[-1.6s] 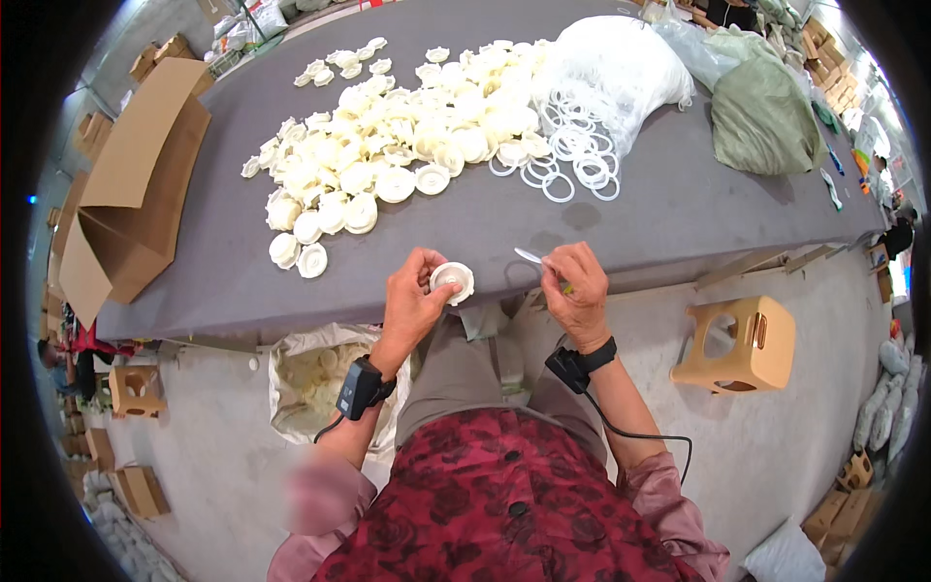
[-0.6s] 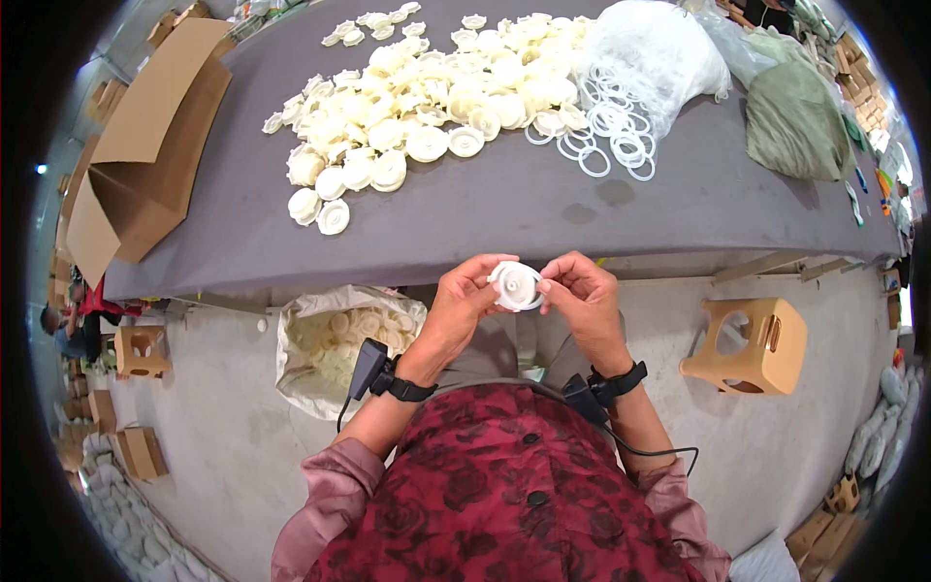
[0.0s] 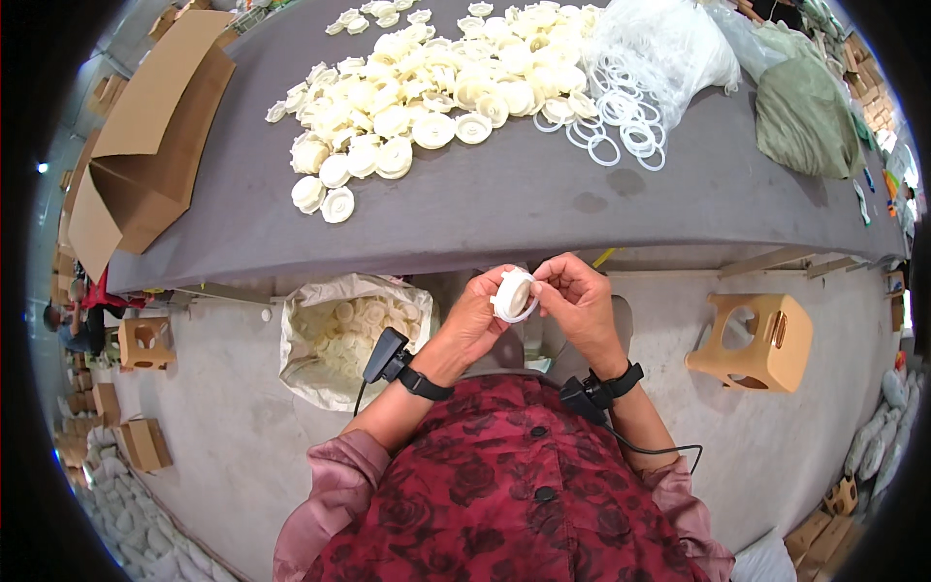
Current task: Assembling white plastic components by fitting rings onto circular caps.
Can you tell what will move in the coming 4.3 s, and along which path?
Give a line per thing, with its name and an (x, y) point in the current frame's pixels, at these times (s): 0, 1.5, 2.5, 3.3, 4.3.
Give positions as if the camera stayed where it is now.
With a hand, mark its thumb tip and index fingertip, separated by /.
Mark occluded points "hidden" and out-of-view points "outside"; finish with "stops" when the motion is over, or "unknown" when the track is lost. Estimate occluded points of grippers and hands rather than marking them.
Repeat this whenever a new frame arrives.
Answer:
white plastic cap: (512, 294) (516, 283) (523, 265) (525, 267) (510, 329)
thin translucent ring: (519, 300) (515, 286) (522, 266) (525, 268) (509, 330)
left hand: (519, 281)/(525, 275) (494, 280)/(512, 271) (517, 284)/(509, 248) (513, 286)/(512, 244) (512, 303)/(507, 304)
right hand: (535, 284)/(535, 277) (540, 284)/(536, 273) (541, 278)/(540, 264) (543, 282)/(543, 261) (531, 313)/(530, 314)

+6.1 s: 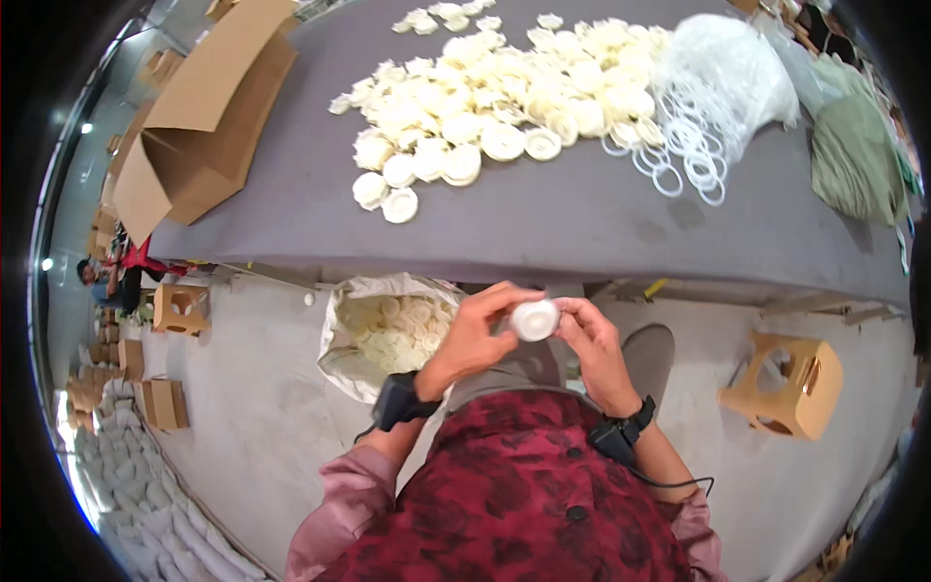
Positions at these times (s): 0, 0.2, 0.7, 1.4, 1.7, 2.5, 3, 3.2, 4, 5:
white plastic cap: (461, 163) (461, 163) (453, 162) (564, 266) (573, 273) (563, 290) (583, 312) (584, 319) (619, 315) (602, 343)
thin translucent ring: (668, 180) (668, 180) (668, 180) (607, 230) (580, 266) (562, 294) (582, 316) (584, 324) (624, 320) (608, 348)
left hand: (516, 331)/(541, 296) (409, 298)/(421, 268) (454, 171)/(450, 169) (553, 265)/(559, 262) (559, 269)/(570, 270) (550, 295)/(559, 283) (560, 301)/(568, 309) (560, 302)/(561, 317) (584, 302)/(586, 315) (585, 329)/(581, 345)
right hand: (562, 320)/(553, 308) (590, 266)/(590, 249) (604, 240)/(603, 228) (616, 243)/(619, 238) (586, 292)/(586, 287) (590, 307)/(594, 301) (610, 318)/(608, 288) (610, 315)/(603, 294) (630, 329)/(629, 281) (613, 325)/(602, 321)

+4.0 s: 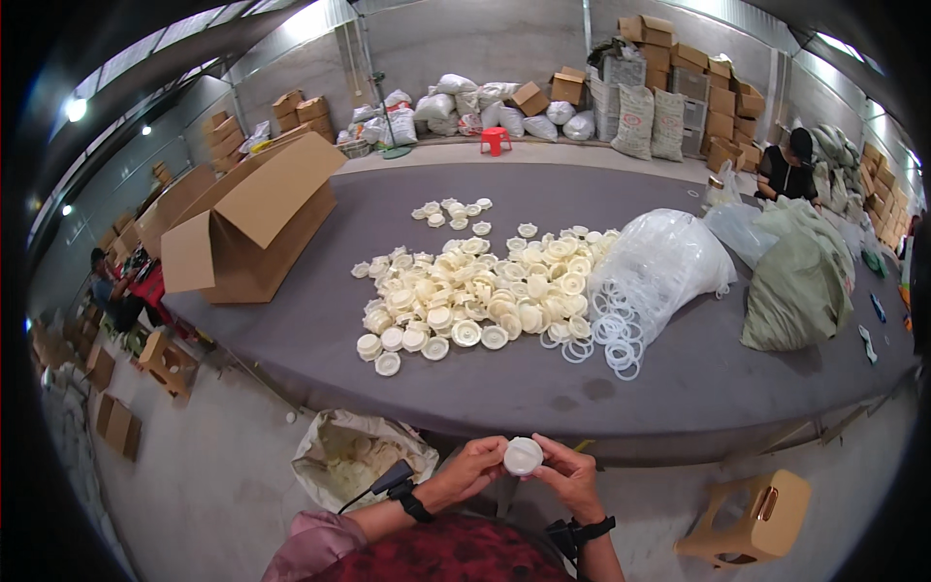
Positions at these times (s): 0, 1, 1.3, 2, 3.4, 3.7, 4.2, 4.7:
white plastic cap: (522, 455) (510, 475) (493, 463) (436, 455) (442, 462) (461, 461) (450, 480) (456, 487)
thin translucent ring: (522, 457) (511, 475) (492, 464) (429, 455) (437, 463) (456, 464) (450, 484) hidden
left hand: (502, 447)/(504, 457) (501, 466)/(499, 479) (481, 459)/(483, 468) (433, 453)/(437, 462) (428, 450)/(433, 462) (440, 457)/(447, 460) (434, 475)/(443, 468) (434, 484)/(440, 479)
right hand: (535, 468)/(536, 435) (525, 467)/(518, 464) (510, 464)/(507, 444) (456, 451)/(455, 445) (458, 472)/(451, 459) (467, 473)/(462, 459) (458, 481)/(450, 470) (457, 491)/(457, 486)

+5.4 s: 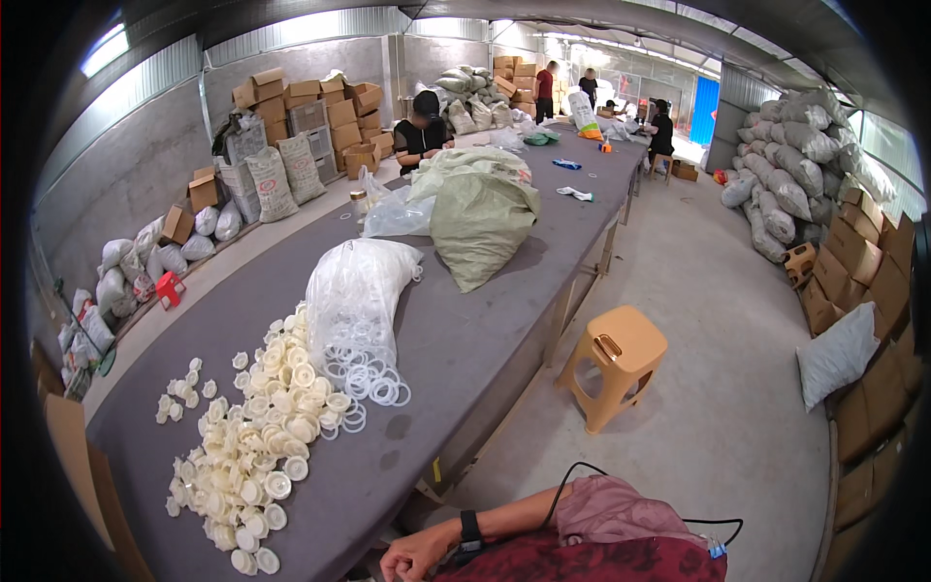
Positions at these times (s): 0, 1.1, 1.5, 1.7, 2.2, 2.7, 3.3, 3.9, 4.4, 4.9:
white plastic cap: hidden (409, 581) outside outside (399, 576) (408, 580) (414, 577) outside hidden hidden
thin translucent ring: hidden hidden hidden hidden (399, 576) (408, 580) (414, 577) outside hidden hidden
thin translucent ring: (352, 419) (352, 419) (352, 419) (352, 419) (352, 419) (352, 419) (352, 419) (352, 419) (354, 440) (368, 453)
right hand: outside (408, 581)/(407, 581) outside outside (411, 575)/(396, 575) (419, 579)/(409, 581) (407, 571)/(409, 570) (402, 540)/(388, 538) (362, 447)/(362, 442) (377, 464)/(380, 461)

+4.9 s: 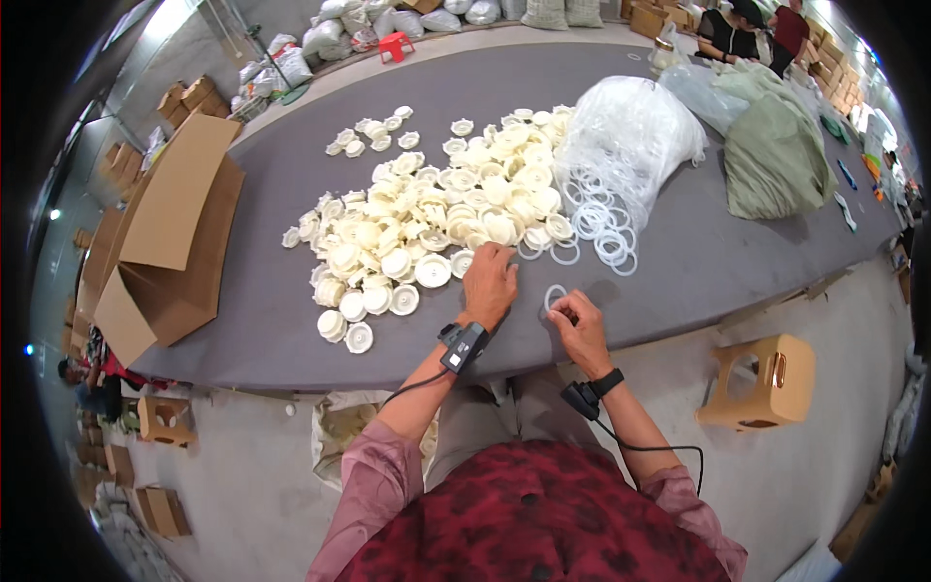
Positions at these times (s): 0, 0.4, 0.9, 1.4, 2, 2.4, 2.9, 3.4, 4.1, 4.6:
thin translucent ring: (556, 300) (552, 298) (552, 298) (502, 342) (491, 358) (478, 356) (484, 356) (506, 364) (498, 379) (497, 404)
white plastic cap: hidden hidden (458, 267) (495, 347) (488, 357) (477, 357) (484, 357) (507, 361) (499, 377) (498, 401)
white plastic cap: hidden (487, 267) (509, 269) stops
left hand: (510, 268)/(508, 250) (467, 251)/(468, 244) (456, 261)/(458, 254) (486, 331)/(493, 317) (475, 342)/(480, 336) (466, 344)/(461, 343) (473, 345)/(464, 345) (490, 365)/(491, 349) (492, 399)/(483, 354) (478, 407)/(483, 377)
right hand: (552, 314)/(557, 313) (551, 311)/(555, 311) (552, 311)/(556, 311) (511, 353)/(510, 352) (505, 369)/(508, 359) (501, 379)/(503, 366) (504, 371)/(509, 360) (524, 370)/(522, 366) (523, 383)/(517, 367) (526, 397)/(515, 383)

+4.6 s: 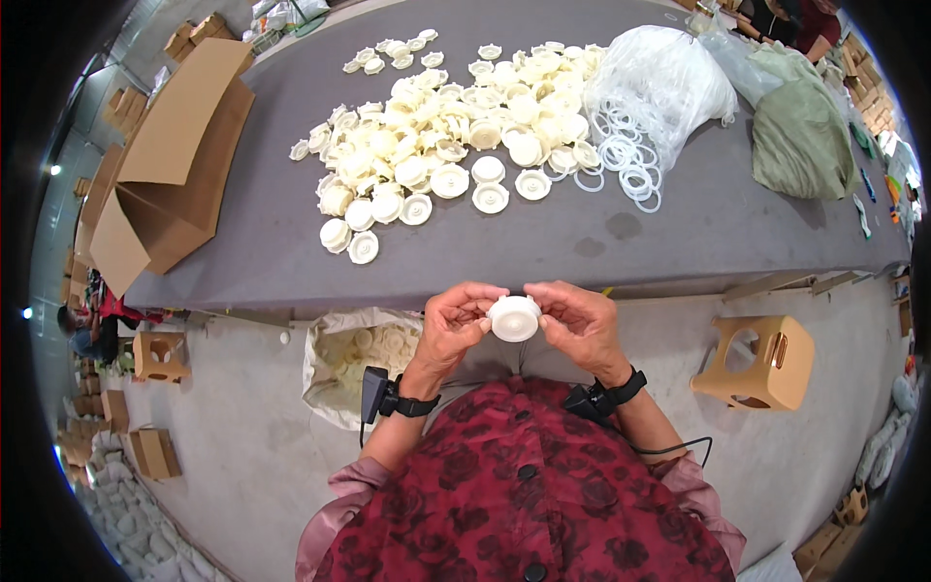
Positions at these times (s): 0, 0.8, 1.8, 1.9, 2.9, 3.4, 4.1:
thin translucent ring: (514, 319) (510, 333) (518, 303) (521, 302) (498, 292) (492, 294) (499, 312)
white plastic cap: (514, 317) (510, 332) (518, 304) (521, 304) (498, 296) (492, 294) (499, 312)
left hand: (491, 322)/(498, 291) (495, 326)/(505, 311) (515, 319)/(511, 294) (512, 318)/(509, 294) (485, 297)/(485, 279) (471, 295)/(471, 276) (483, 316)/(487, 281)
right hand: (544, 316)/(534, 299) (529, 322)/(528, 318) (539, 309)/(546, 299) (538, 309)/(545, 301) (511, 324)/(513, 312) (516, 320)/(520, 312) (523, 312)/(508, 292)

